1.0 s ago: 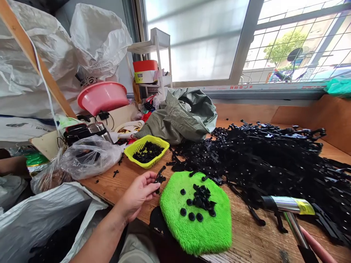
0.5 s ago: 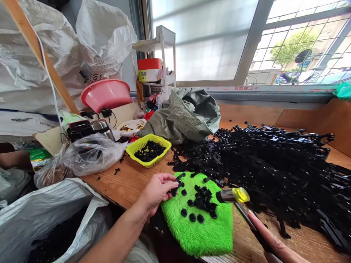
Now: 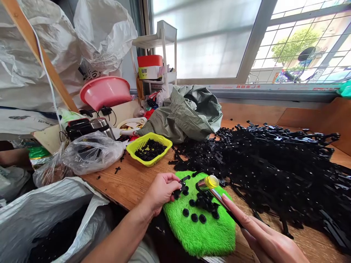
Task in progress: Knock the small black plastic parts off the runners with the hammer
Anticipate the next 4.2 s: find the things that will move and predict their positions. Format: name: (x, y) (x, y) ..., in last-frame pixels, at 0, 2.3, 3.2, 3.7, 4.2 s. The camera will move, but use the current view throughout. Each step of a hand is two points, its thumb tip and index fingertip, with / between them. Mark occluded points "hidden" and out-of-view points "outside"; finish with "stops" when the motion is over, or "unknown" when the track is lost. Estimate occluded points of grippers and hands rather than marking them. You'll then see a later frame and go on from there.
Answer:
hammer with yellow-tipped metal head: (220, 199) (217, 213) (203, 219) (219, 213) (236, 208)
small black plastic runner piece: (180, 185) (174, 200) (174, 199) (180, 208) (183, 207)
left hand: (183, 186)/(180, 183) (188, 201)/(174, 191) (188, 201)/(174, 191) (184, 200)/(186, 197) (186, 201)/(189, 199)
right hand: (248, 230)/(225, 201) (252, 251)/(224, 215) (251, 258)/(217, 216) unknown

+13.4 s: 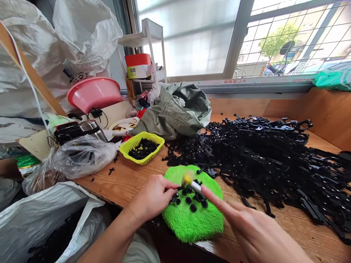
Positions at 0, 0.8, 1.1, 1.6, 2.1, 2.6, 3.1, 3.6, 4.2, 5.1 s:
hammer with yellow-tipped metal head: (199, 189) (199, 191) (196, 193) (228, 192) (226, 194) (214, 189) (199, 184) (200, 183) (224, 190) (217, 198)
small black plastic runner piece: (175, 195) (177, 194) (176, 195) (171, 179) (177, 185) (177, 184) (176, 185) (176, 185) (173, 186) (175, 192)
left hand: (176, 191)/(182, 190) (174, 191)/(180, 196) (174, 193)/(179, 201) (178, 180)/(172, 173) (183, 185)/(178, 178) (183, 184)/(177, 177) (183, 185)/(178, 178) (182, 187)/(178, 179) (179, 188)/(171, 178) (182, 191)/(172, 183)
right hand: (234, 210)/(207, 186) (235, 217)/(206, 190) (229, 225)/(201, 193) (249, 215)/(231, 188) (249, 216)/(230, 191) (239, 209)/(216, 186) (227, 202)/(203, 180) (227, 201)/(203, 181) (245, 215)/(226, 189) (243, 227)/(223, 199)

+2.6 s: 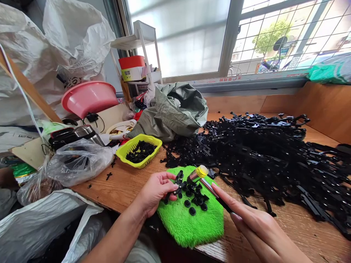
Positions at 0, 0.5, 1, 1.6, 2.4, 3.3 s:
hammer with yellow-tipped metal head: (212, 191) (197, 185) (198, 184) (222, 191) (216, 200) hidden
small black plastic runner piece: (175, 186) (174, 187) (175, 187) (172, 189) (173, 195) (174, 197)
left hand: (181, 186)/(176, 179) (181, 188)/(176, 180) (180, 189)/(176, 181) (177, 191)/(169, 180) (180, 194)/(171, 185) (182, 194)/(169, 187)
right hand: (239, 211)/(215, 188) (226, 204)/(201, 182) (226, 202)/(201, 182) (245, 216)/(225, 190) (243, 228)/(221, 201) unknown

